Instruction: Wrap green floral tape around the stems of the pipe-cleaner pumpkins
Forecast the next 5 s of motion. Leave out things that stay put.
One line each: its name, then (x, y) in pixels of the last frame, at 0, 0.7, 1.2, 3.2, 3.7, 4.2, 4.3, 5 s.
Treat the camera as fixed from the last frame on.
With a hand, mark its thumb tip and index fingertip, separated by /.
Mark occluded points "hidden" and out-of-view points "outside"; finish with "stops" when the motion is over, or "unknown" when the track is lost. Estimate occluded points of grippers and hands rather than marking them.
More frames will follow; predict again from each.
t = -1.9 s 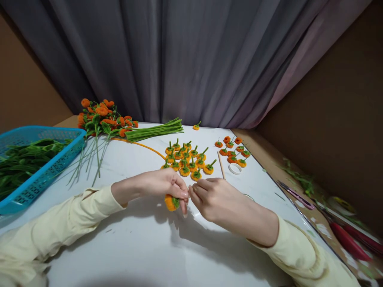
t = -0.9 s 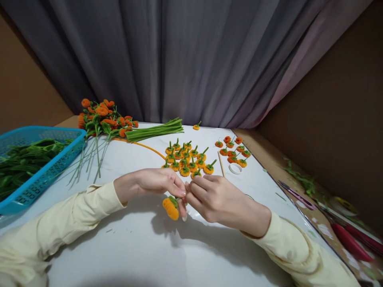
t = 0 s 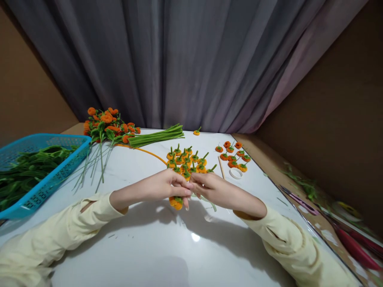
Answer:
yellow-orange pipe-cleaner pumpkin: (176, 203) (185, 202) (181, 207) hidden (232, 158) (236, 159) (238, 158) (249, 163)
strip of green floral tape: (209, 203) (208, 202) (209, 203) (194, 197) stops
left hand: (193, 193)/(188, 206) (198, 193)/(196, 190) (197, 195)/(197, 207) (183, 167)/(179, 169) (237, 153)/(235, 154) (242, 156)/(239, 156) (244, 155)/(241, 155) (254, 157)/(249, 154)
right hand: (187, 185)/(196, 193) (194, 178)/(203, 191) (190, 181)/(204, 194) unknown

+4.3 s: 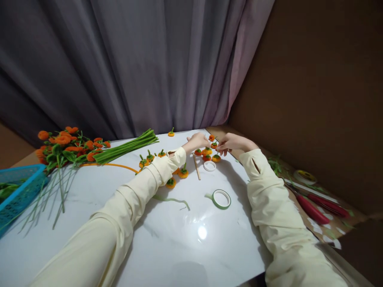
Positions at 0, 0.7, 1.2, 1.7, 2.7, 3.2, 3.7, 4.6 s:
yellow-orange pipe-cleaner pumpkin: (207, 151) (219, 153) (212, 154) stops
strip of green floral tape: (172, 200) (172, 200) (172, 200) (172, 200) (169, 201) (179, 207) (181, 212) (185, 232)
left hand: (210, 147)/(209, 148) (222, 147)/(217, 145) (217, 144)/(213, 142) (165, 160)/(148, 173) (147, 202)/(150, 206) (146, 194)/(148, 209) (142, 208)/(149, 216) (150, 213)/(142, 227)
right hand: (214, 151)/(219, 153) (228, 149)/(227, 152) (224, 145)/(224, 149) unknown

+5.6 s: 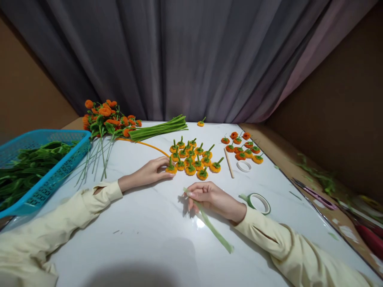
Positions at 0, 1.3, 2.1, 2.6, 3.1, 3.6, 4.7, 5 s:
yellow-orange pipe-cleaner pumpkin: (171, 169) (182, 196) (187, 190) (183, 184) (182, 187) (183, 190) (180, 186) (182, 192)
strip of green floral tape: (209, 226) (215, 222) (213, 216) (213, 215) (193, 191) (191, 190) (191, 179) (192, 179)
left hand: (175, 175)/(175, 169) (186, 207)/(184, 192) (183, 194)/(188, 178) (185, 189)/(186, 179) (186, 196)/(186, 184) (185, 200)/(186, 186) (183, 194)/(186, 184) (187, 201)/(185, 189)
right hand: (189, 193)/(187, 197) (189, 188)/(187, 193) (197, 184)/(194, 187) (196, 185)/(193, 188) (191, 190)/(189, 193) (190, 189)/(190, 194) (199, 186)/(194, 179) (197, 189)/(189, 189)

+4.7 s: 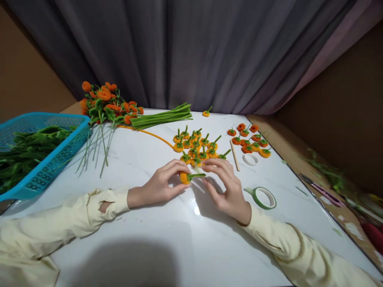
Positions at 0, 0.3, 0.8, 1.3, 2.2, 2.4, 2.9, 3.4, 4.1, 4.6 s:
yellow-orange pipe-cleaner pumpkin: (185, 178) (187, 184) (187, 180) (186, 187) (186, 191) (188, 191) (188, 193) (187, 192) (187, 182) (188, 186)
left hand: (188, 185)/(191, 175) (192, 192)/(191, 180) (191, 190)/(190, 180) (187, 196)/(189, 188) (190, 198)/(190, 199) (189, 200)/(194, 189) (189, 203)/(192, 196) (189, 199)/(190, 198) (191, 191)/(191, 177) (193, 175)/(190, 179)
right hand: (206, 178)/(201, 171) (203, 181)/(195, 180) (203, 187)/(191, 186) (200, 185)/(195, 188) (196, 190)/(195, 194) (196, 190)/(197, 194) (201, 190)/(196, 195) (200, 188)/(196, 193) (195, 182)/(192, 182) (194, 184)/(190, 184)

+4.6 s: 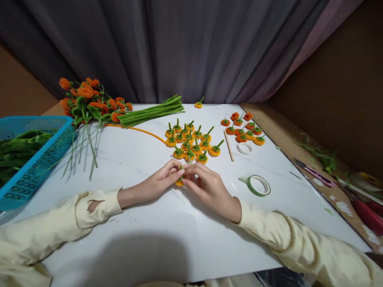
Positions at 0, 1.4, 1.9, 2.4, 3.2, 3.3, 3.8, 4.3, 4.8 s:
yellow-orange pipe-cleaner pumpkin: (180, 181) (182, 184) (180, 175) (181, 174) (185, 173) (185, 175) (188, 183) (185, 191) (182, 195)
strip of green floral tape: (187, 166) (188, 166) (190, 165) (191, 166) (193, 167) (193, 167) (196, 169) stops
left hand: (184, 170)/(182, 174) (183, 178)/(183, 177) (185, 177)/(187, 170) (181, 177)/(189, 174) (183, 187)/(194, 172) (183, 190)/(194, 174) (186, 187)/(195, 171) (185, 202)/(190, 189) (183, 203)/(186, 191)
right hand: (186, 179)/(182, 179) (189, 180)/(186, 181) (190, 180)/(187, 181) (190, 183)/(186, 180) (191, 184)/(190, 195) (191, 186)/(190, 198) (194, 191)/(202, 205) (195, 196)/(204, 205) (188, 199)/(193, 205)

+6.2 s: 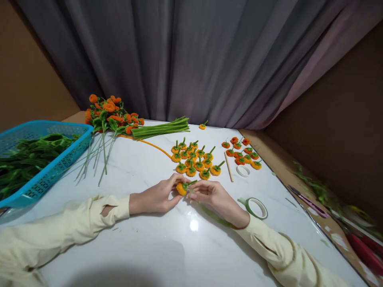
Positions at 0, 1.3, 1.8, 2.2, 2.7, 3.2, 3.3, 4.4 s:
yellow-orange pipe-cleaner pumpkin: (182, 188) (185, 197) (188, 197) (187, 197) (187, 196) (187, 195) (188, 194) (189, 200)
left hand: (182, 197)/(189, 182) (179, 196)/(189, 193) (180, 196)/(194, 192) (180, 197)/(193, 193) (181, 197)/(191, 192) (181, 195)/(191, 190) (182, 195)/(193, 191) (184, 205)/(193, 200)
right hand: (189, 196)/(189, 190) (189, 191)/(191, 191) (191, 190)/(192, 189) (192, 189)/(191, 191) (191, 192)/(191, 191) (192, 189)/(192, 190) (193, 189)/(193, 190) (193, 195)/(193, 195)

